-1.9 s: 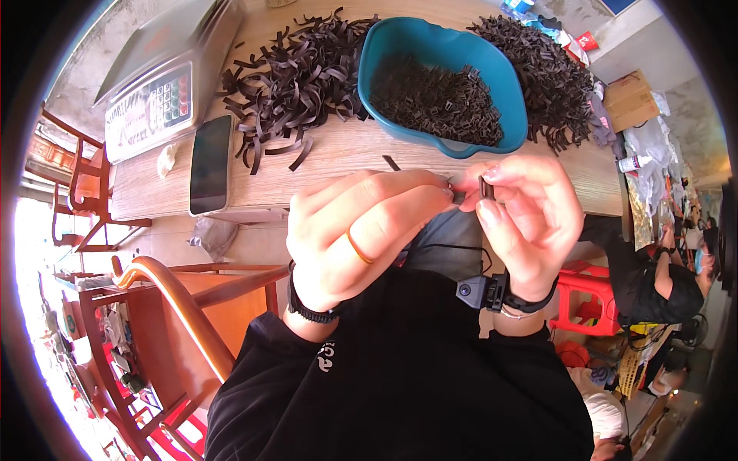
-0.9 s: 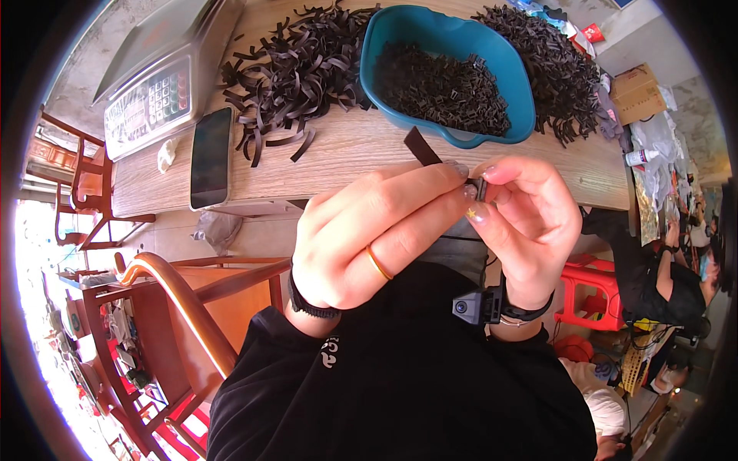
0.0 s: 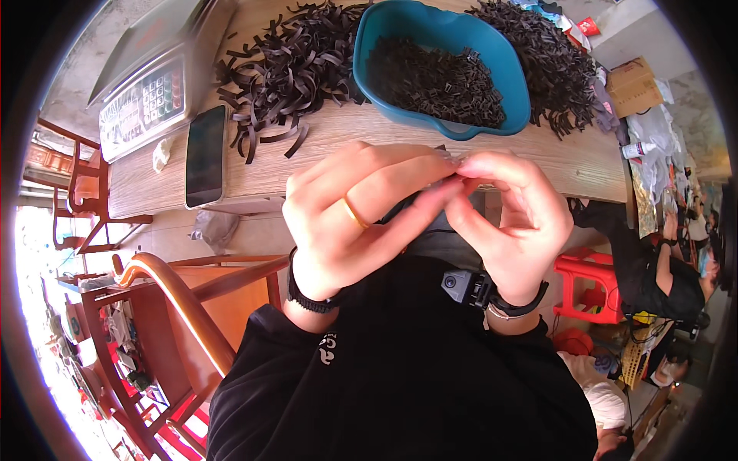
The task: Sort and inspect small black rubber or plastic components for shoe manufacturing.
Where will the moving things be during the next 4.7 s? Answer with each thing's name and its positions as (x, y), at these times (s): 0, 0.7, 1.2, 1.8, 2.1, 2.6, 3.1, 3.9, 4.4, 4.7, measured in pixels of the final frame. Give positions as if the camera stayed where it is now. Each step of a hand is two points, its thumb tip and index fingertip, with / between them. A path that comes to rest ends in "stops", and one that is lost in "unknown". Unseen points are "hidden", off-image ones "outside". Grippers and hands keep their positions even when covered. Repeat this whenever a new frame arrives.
black fabric strip: (443, 173) (440, 185) (456, 190) (453, 197) (456, 191) (449, 183) (450, 186) (453, 168) (432, 166) (420, 166)
small black plastic buckle: (457, 180) (459, 188) (468, 195) (459, 201) (463, 197) (455, 190) (450, 187) (430, 169) hidden hidden
left hand: (429, 184)/(438, 161) (418, 188)/(407, 181) (422, 228)/(431, 186) (415, 235)/(429, 188) (419, 227)/(430, 188) (416, 216)/(427, 178) (434, 205)/(428, 178) (419, 177)/(418, 156) (427, 182)/(427, 157) (430, 179)/(425, 147)
right hand: (447, 194)/(468, 158) (444, 206)/(475, 170) (454, 209)/(477, 174) (451, 216)/(460, 181) (472, 202)/(458, 175) (468, 196)/(450, 172) (456, 192)/(450, 175) (479, 171)/(470, 158) (444, 170)/(426, 153) (442, 161)/(430, 151)

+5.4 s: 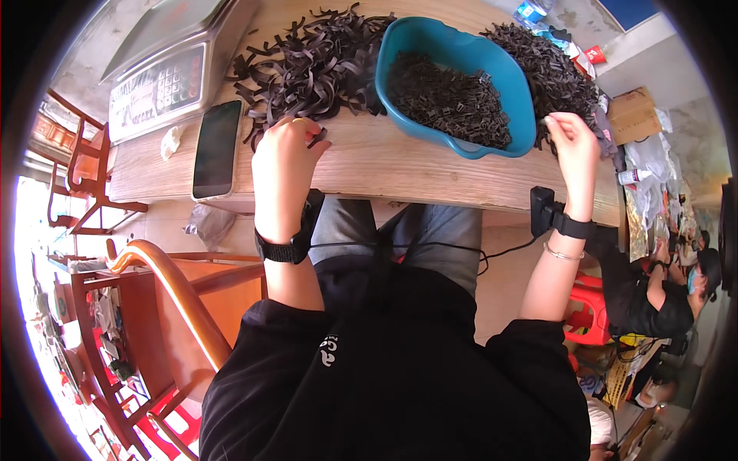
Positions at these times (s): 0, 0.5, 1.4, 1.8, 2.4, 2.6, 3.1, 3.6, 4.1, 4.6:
black fabric strip: (317, 138) (326, 136) (417, 147) (470, 195) (460, 201) (462, 200) (479, 183) (471, 191) (456, 169) (462, 187)
small black plastic buckle: hidden hidden (456, 130) (481, 191) (474, 204) (467, 198) (486, 183) (465, 188) (466, 174) (474, 194)
left hand: (322, 146)/(310, 136) (325, 140)/(318, 135) (410, 151)/(414, 142) (431, 205)/(444, 182) (428, 217)/(441, 190) (427, 209)/(440, 184) (423, 201)/(445, 184) (429, 208)/(443, 185) (440, 185)/(436, 170) (429, 209)/(435, 187)
right hand: (549, 118)/(551, 113) (460, 128)/(455, 120) (467, 131)/(456, 121) (492, 185)/(487, 168) (482, 195)/(476, 182) (478, 195)/(469, 176) (479, 219)/(489, 171) (460, 218)/(474, 174) (453, 193)/(481, 160) (456, 211)/(489, 174)

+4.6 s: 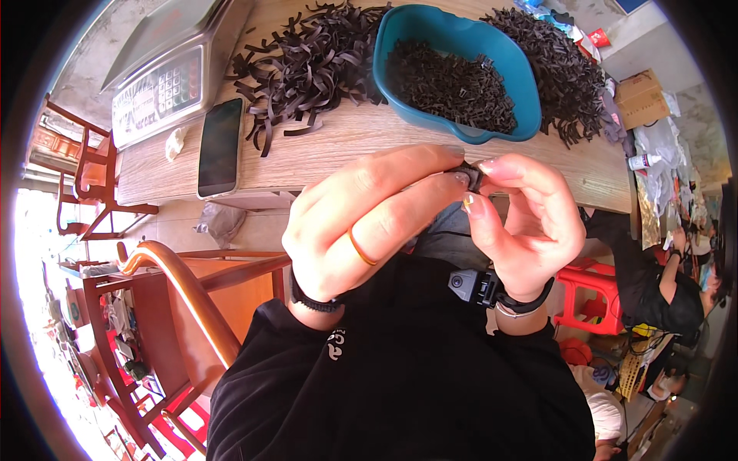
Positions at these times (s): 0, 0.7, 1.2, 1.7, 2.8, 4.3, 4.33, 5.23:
black fabric strip: (464, 173) (439, 153) (456, 172) (475, 172) (436, 169) hidden hidden hidden
small black plastic buckle: (476, 180) (457, 177) (460, 187) (452, 172) hidden hidden hidden hidden
black fabric strip: hidden hidden hidden hidden hidden (323, 108) (323, 108) (466, 169)
left hand: (430, 196)/(434, 173) (435, 213)/(441, 181) (438, 195)/(435, 176) (436, 181)/(431, 155) (437, 174)/(439, 146) (311, 117)/(311, 113) (312, 117)/(311, 113) (440, 185)/(441, 173)
right hand: (459, 198)/(491, 158) (463, 203)/(473, 166) (465, 197)/(466, 178) (489, 181)/(490, 163) (456, 162)/(446, 156) (465, 125)/(459, 117) (466, 125)/(460, 117) (488, 177)/(501, 141)

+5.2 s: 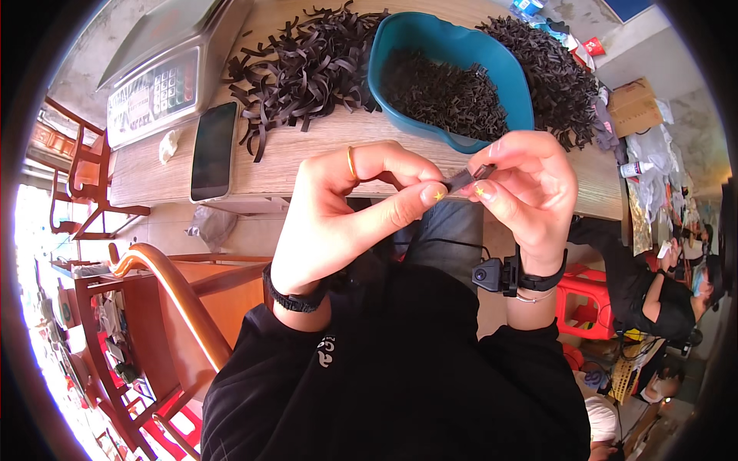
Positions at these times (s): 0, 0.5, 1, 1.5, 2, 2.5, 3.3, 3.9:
black fabric strip: (458, 181) (463, 185) (461, 205) (462, 195) (477, 182) (445, 180) (478, 218) (477, 215)
small black plastic buckle: (484, 172) (494, 186) (489, 203) (477, 197) (462, 182) (450, 182) hidden hidden
left hand: (432, 197)/(433, 185) (437, 197)/(437, 181) (440, 230)/(448, 200) (429, 213)/(445, 198) (430, 205)/(446, 185) (428, 185)/(423, 174) (449, 221)/(457, 193) (437, 212)/(449, 190)
right hand: (480, 189)/(493, 153) (500, 203)/(507, 181) (483, 224)/(510, 181) (462, 219)/(494, 169) (461, 204)/(498, 150) (448, 200)/(490, 159) (447, 209)/(488, 173) (445, 211)/(473, 174)

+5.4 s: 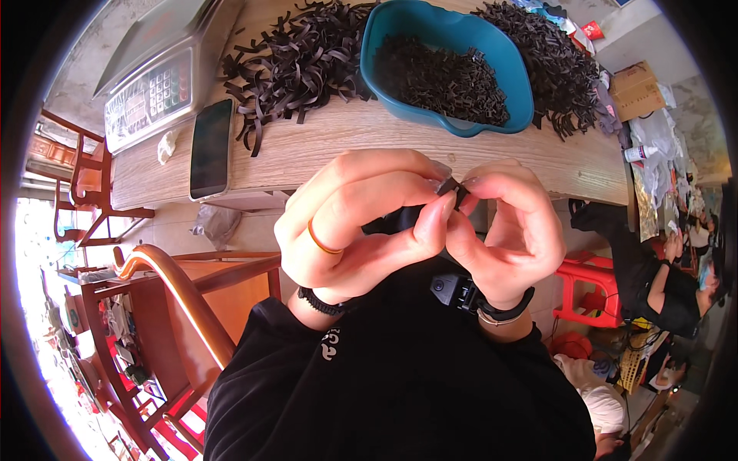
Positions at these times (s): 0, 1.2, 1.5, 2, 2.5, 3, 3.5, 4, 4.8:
black fabric strip: (449, 187) (457, 183) (459, 181) (459, 186) (460, 181) (461, 176) (450, 168) (439, 161) hidden
small black plastic buckle: (461, 196) (473, 195) (466, 192) (469, 203) (453, 187) (439, 172) hidden hidden hidden
left hand: (449, 196)/(427, 178) (432, 228)/(443, 180) (429, 225)/(442, 180) (422, 234)/(438, 187) (445, 207)/(450, 173) (426, 182)/(430, 156) (440, 189)/(458, 154) (427, 174)/(428, 138) (332, 118)/(331, 93)
right hand: (438, 209)/(472, 182) (454, 216)/(484, 175) (449, 212)/(478, 176) (470, 208)/(483, 177) (460, 200)/(491, 166) (480, 191)/(505, 163) (477, 173)/(464, 155) (458, 160)/(454, 162) (563, 84)/(565, 73)

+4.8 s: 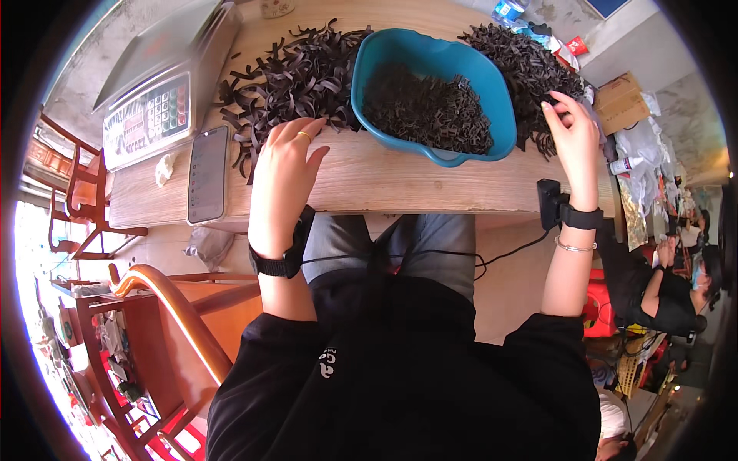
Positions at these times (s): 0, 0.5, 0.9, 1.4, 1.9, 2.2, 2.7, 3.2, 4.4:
black fabric strip: hidden hidden hidden hidden (327, 120) (360, 134) (379, 156) (441, 195) (514, 123)
small black plastic buckle: hidden hidden (441, 113) (439, 106) (438, 102) (446, 102) (457, 172) (460, 203) (527, 127)
left hand: (324, 146)/(324, 123) (307, 148)/(314, 130) (304, 126)/(308, 103) (310, 127)/(315, 106) (323, 124)/(318, 83) (342, 137)/(325, 104) (377, 152)/(386, 136) (408, 209)/(416, 194) (452, 132)/(489, 111)
right hand: (545, 105)/(547, 94) (441, 137)/(435, 131) (445, 114)/(447, 114) (445, 109)/(433, 101) (442, 107)/(431, 99) (445, 107)/(440, 102) (451, 188)/(451, 161) (447, 224)/(465, 189) (527, 138)/(526, 89)

